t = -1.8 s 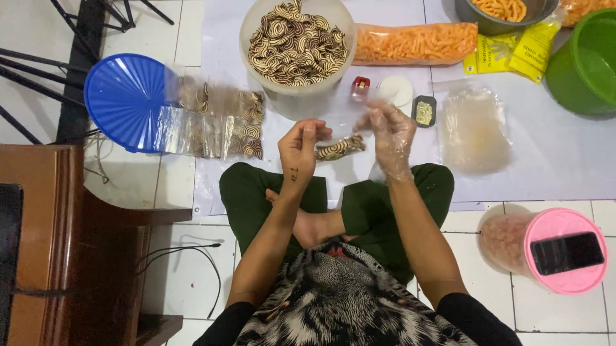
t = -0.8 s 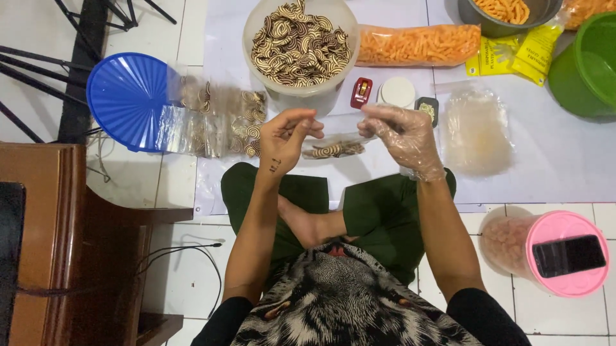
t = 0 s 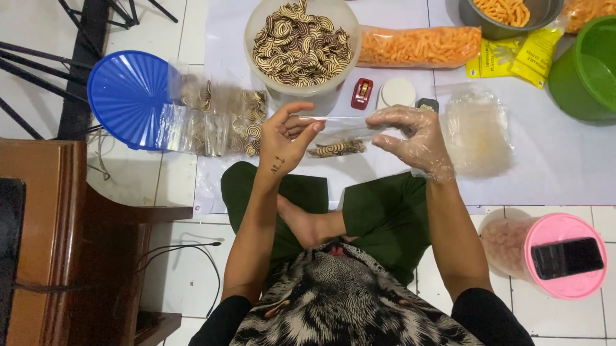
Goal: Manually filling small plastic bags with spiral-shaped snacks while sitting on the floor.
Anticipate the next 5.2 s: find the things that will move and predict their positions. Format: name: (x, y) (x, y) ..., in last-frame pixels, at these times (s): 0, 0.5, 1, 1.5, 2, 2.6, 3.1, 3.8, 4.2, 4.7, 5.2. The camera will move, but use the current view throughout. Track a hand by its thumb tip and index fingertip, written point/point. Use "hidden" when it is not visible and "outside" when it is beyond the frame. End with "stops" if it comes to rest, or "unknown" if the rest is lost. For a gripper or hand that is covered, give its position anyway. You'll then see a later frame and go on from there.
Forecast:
small clear plastic bag of spiral snacks: (338, 144) (342, 141) (344, 138) (339, 135) (339, 143) (337, 134) (340, 131) (341, 137) (344, 143) (345, 140) (342, 136)
left hand: (319, 125)/(312, 106) (312, 124)/(321, 119) (317, 133)/(320, 119) (310, 118)/(317, 111) (304, 122)/(316, 116) (307, 114)/(315, 108) (316, 123)/(317, 112) (325, 122)/(332, 118) (329, 125)/(333, 122) (312, 126)/(324, 124) (315, 120)/(321, 110)
right hand: (370, 139)/(371, 124) (378, 120)/(376, 115) (374, 129)/(375, 116) (373, 117)/(374, 111) (375, 128)/(375, 119) (374, 118)/(372, 112) (376, 125)/(375, 117) (350, 125)/(350, 112) (356, 125)/(351, 124) (374, 128)/(368, 125) (370, 126)/(370, 107)

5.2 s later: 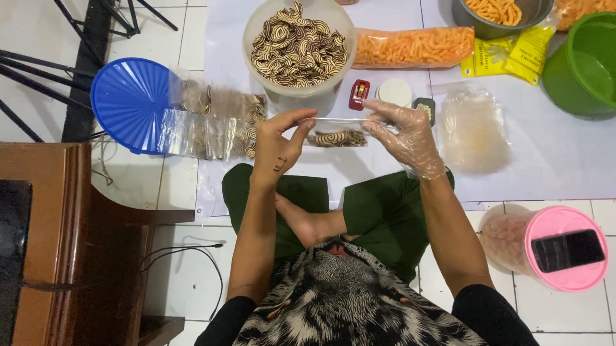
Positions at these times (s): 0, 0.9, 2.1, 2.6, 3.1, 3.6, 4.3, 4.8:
small clear plastic bag of spiral snacks: (338, 136) (340, 133) (341, 155) (339, 142) (335, 156) (372, 135) (392, 147) (378, 140)
left hand: (310, 120)/(316, 111) (320, 129)/(325, 122) (322, 130)/(327, 122) (315, 133)/(322, 131) (328, 137)/(329, 125) (332, 131)/(330, 115) (354, 95)/(345, 98) (347, 100)/(348, 108)
right hand: (365, 125)/(365, 107) (369, 135)/(367, 114) (359, 132)/(356, 128) (367, 141)/(363, 125) (342, 131)/(339, 133) (380, 131)/(380, 131) (408, 144)/(402, 145) (392, 137)/(386, 142)

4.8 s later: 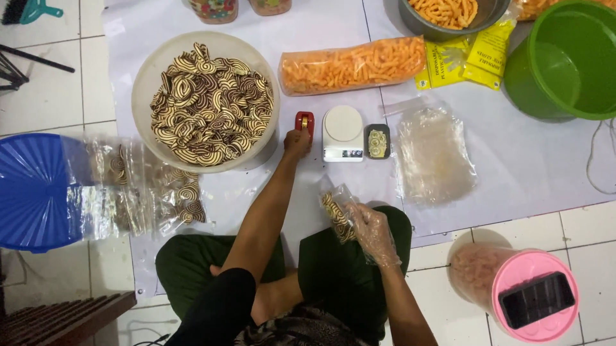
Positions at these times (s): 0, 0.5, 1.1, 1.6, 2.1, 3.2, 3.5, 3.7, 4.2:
small clear plastic bag of spiral snacks: (336, 212) (338, 215) (336, 215) (332, 216) (341, 226) (311, 278) (312, 281) stops
left hand: (305, 130)/(308, 137) (310, 134)/(313, 140) (307, 139)/(311, 145) (311, 144)/(314, 150) (315, 192)/(320, 200) (286, 300)/(298, 300) (292, 295)/(294, 276) (293, 290)/(292, 272) (294, 287)/(290, 276)
right hand: (351, 209)/(346, 213) (351, 208)/(345, 215) (348, 208)/(344, 218) (345, 210)/(343, 224) (347, 225)/(344, 228) (314, 291)/(306, 286) (313, 301)/(303, 294) (310, 306)/(300, 301) (307, 312)/(294, 305)

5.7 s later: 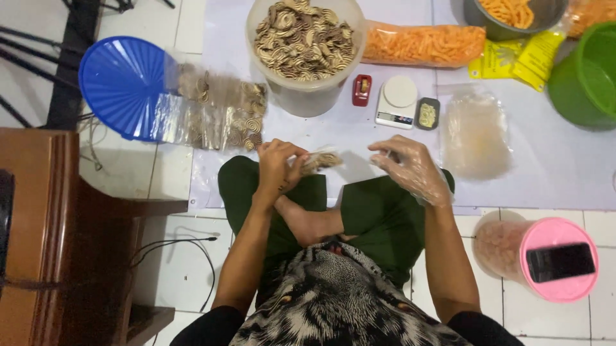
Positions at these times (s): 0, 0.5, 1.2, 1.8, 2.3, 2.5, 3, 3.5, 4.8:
small clear plastic bag of spiral snacks: (319, 161) (203, 125) (206, 90) stops
left hand: (307, 156)/(308, 156) (189, 112)/(191, 113) (194, 82)/(182, 75) (383, 212)/(363, 192) (407, 236)/(395, 237) (412, 248)/(393, 230) (399, 247)/(400, 243) (393, 219)/(381, 218) (422, 164)/(421, 167)
right hand: (372, 159)/(370, 147) (363, 168)/(361, 164) (387, 162)/(353, 159) (432, 142)/(393, 124) (481, 169)/(439, 124) (498, 186)/(456, 129) (502, 208)/(439, 134) (493, 157)/(439, 103) (396, 93)/(424, 74)

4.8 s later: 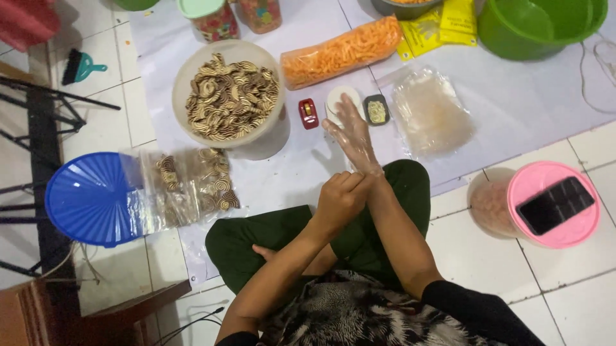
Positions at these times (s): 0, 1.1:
left hand: (370, 181)/(371, 184) (407, 177)/(353, 134)
right hand: (325, 124)/(346, 95) (366, 110)/(372, 69)

